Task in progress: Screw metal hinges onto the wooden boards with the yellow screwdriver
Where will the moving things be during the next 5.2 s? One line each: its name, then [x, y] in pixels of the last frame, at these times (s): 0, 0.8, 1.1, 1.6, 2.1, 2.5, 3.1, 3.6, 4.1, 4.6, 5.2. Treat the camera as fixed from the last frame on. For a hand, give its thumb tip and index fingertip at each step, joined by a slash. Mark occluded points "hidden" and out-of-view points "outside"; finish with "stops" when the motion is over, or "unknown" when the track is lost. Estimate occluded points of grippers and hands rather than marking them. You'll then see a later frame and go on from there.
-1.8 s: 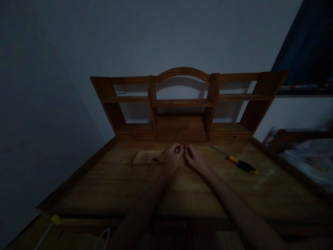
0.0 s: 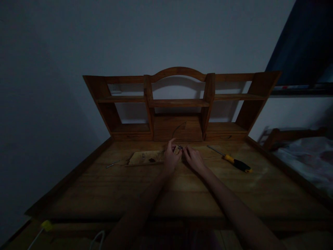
left hand: [181, 150]/[176, 139] [179, 149]/[174, 137] [179, 149]/[174, 137] [178, 148]/[176, 137] [179, 149]/[176, 137] [178, 149]/[179, 147] stops

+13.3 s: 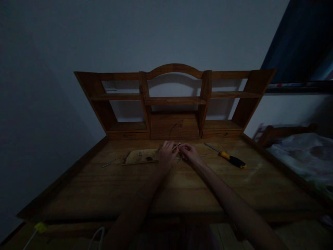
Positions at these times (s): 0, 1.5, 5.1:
small metal hinge: [178, 145] [177, 144] [111, 169]
left hand: [177, 147]/[177, 147] [175, 146]/[176, 145] [87, 166]/[89, 163]
right hand: [179, 146]/[179, 149] [182, 144]/[180, 147] [127, 175]/[126, 172]

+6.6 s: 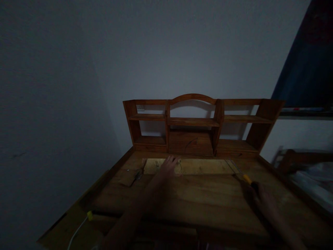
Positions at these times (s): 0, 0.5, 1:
light wooden board: [187, 167] [129, 185] [108, 192]
yellow and black screwdriver: [248, 180] [201, 181] [159, 179]
left hand: [182, 175]/[181, 158] [121, 200]/[116, 182] [108, 199]/[101, 189]
right hand: [252, 188]/[251, 184] [206, 186]/[203, 183] [164, 184]/[158, 176]

